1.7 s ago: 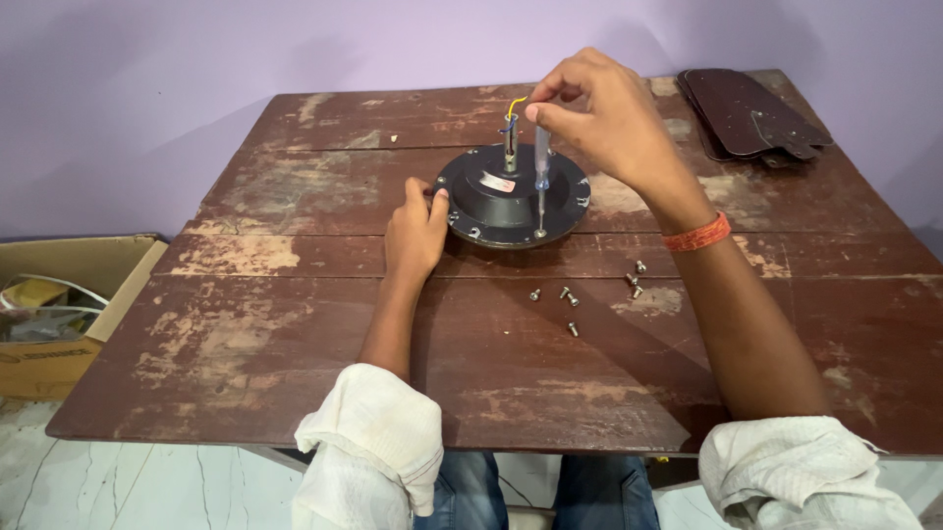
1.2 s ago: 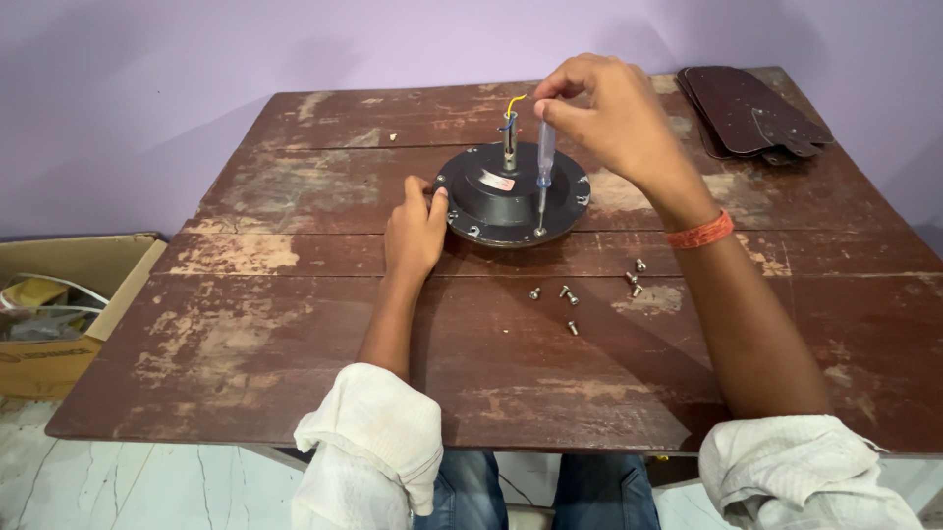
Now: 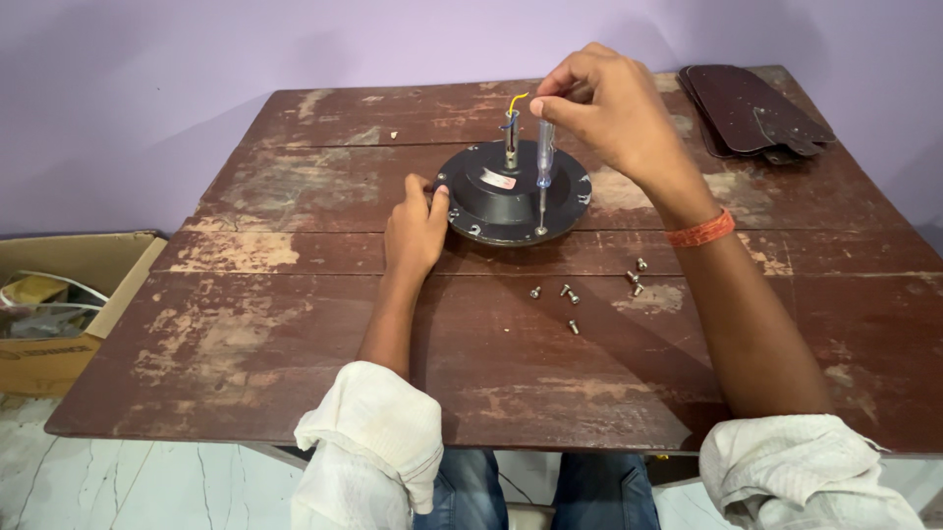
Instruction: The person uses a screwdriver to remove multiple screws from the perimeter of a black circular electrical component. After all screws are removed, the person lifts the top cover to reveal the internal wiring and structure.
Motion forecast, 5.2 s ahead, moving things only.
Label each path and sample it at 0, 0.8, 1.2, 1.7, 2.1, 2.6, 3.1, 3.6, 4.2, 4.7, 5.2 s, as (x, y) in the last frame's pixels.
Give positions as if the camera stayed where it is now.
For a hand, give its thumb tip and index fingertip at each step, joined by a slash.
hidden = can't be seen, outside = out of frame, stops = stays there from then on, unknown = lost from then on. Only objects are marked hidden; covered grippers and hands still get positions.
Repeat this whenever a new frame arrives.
right hand: (539, 107)/(549, 101) (552, 100)/(545, 82) (542, 105)/(547, 99) (545, 106)/(551, 100) (537, 112)/(547, 104) (533, 119)/(533, 107) (538, 113)/(541, 95) (549, 108)/(548, 99) stops

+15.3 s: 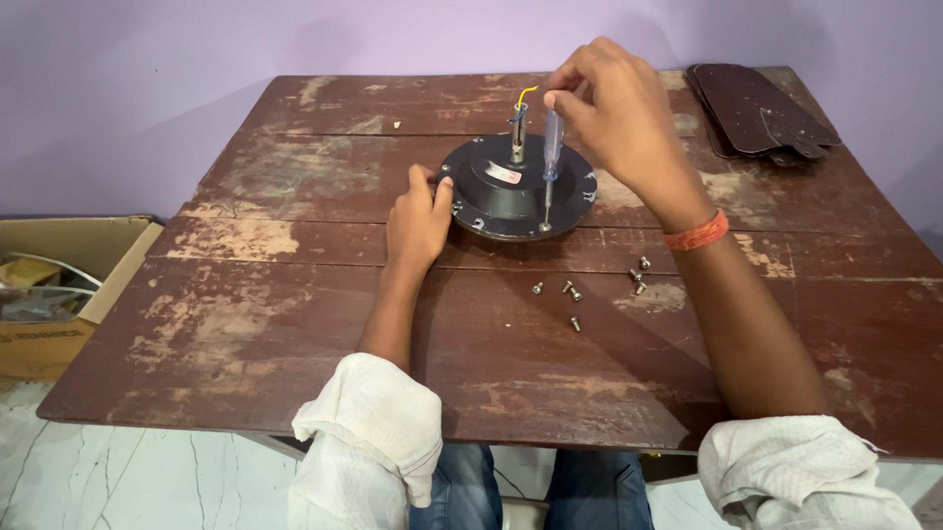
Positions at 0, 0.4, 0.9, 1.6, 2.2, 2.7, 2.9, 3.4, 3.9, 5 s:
right hand: (552, 98)/(560, 91) (550, 97)/(562, 93) (551, 100)/(556, 78) (556, 98)/(550, 87) (540, 110)/(542, 97) (541, 105)/(536, 95) (535, 104)/(551, 98) stops

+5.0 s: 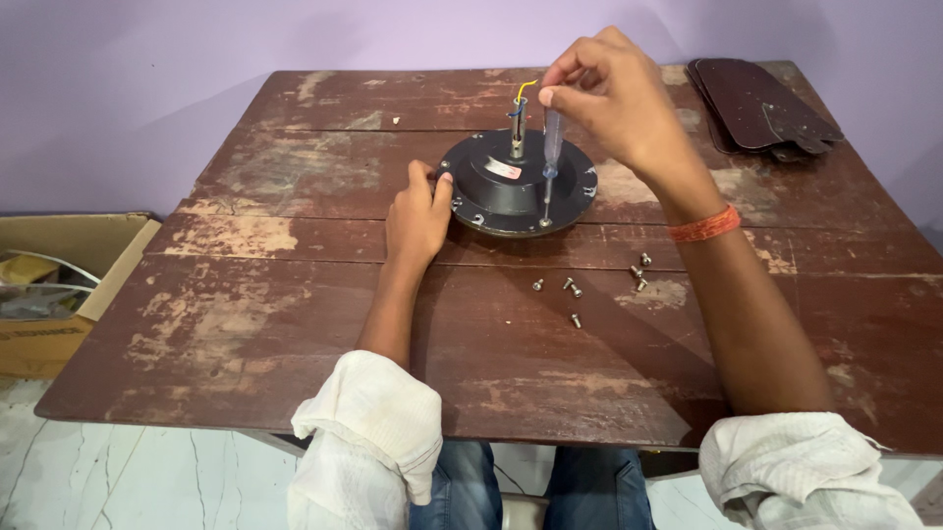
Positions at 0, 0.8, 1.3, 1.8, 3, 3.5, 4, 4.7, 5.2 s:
clear-handled screwdriver with red cap: (553, 150) (551, 150) (555, 148) (589, 151) (613, 146) stops
small silver screw: (545, 222) (545, 222) (545, 220) (548, 223) (542, 229) (548, 223) (596, 287) (597, 299) (597, 299)
right hand: (548, 95)/(554, 92) (551, 92)/(551, 80) (555, 95)/(553, 87) (572, 115)/(584, 98) (547, 227)/(538, 220) (552, 224)/(549, 212) (599, 277)/(608, 282) (642, 182)/(647, 180) (617, 183)/(640, 175)

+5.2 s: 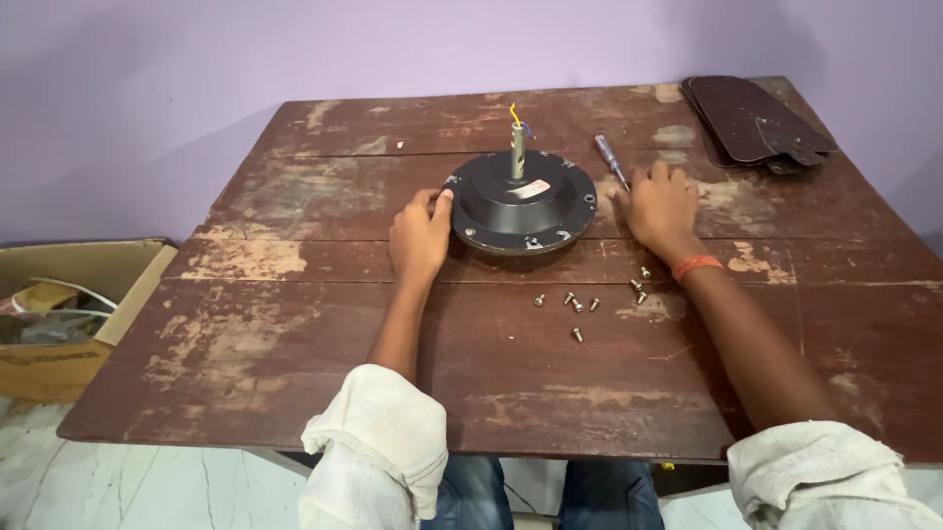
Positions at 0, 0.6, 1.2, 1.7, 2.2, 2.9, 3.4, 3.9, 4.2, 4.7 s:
clear-handled screwdriver with red cap: (611, 160) (640, 95) (549, 161) (500, 179) (520, 182) (513, 190) (515, 191) (515, 190) (509, 189) (514, 183)
small silver screw: (470, 231) (470, 231) (470, 231) (470, 231) (470, 231) (489, 255) (496, 255) (492, 256) (497, 257) (503, 252)
left hand: (446, 194)/(438, 193) (445, 194)/(437, 193) (449, 188)/(446, 223) (452, 202)/(446, 221) (444, 199)/(437, 218) stops
right hand: (616, 193)/(638, 185) (637, 121)/(634, 107) (562, 158)/(571, 112) (520, 184)/(509, 121) (548, 179)/(539, 133) (540, 186)/(530, 140) (526, 161)/(521, 132) (537, 139)/(528, 123) (508, 145)/(510, 131) (518, 134)/(520, 128)

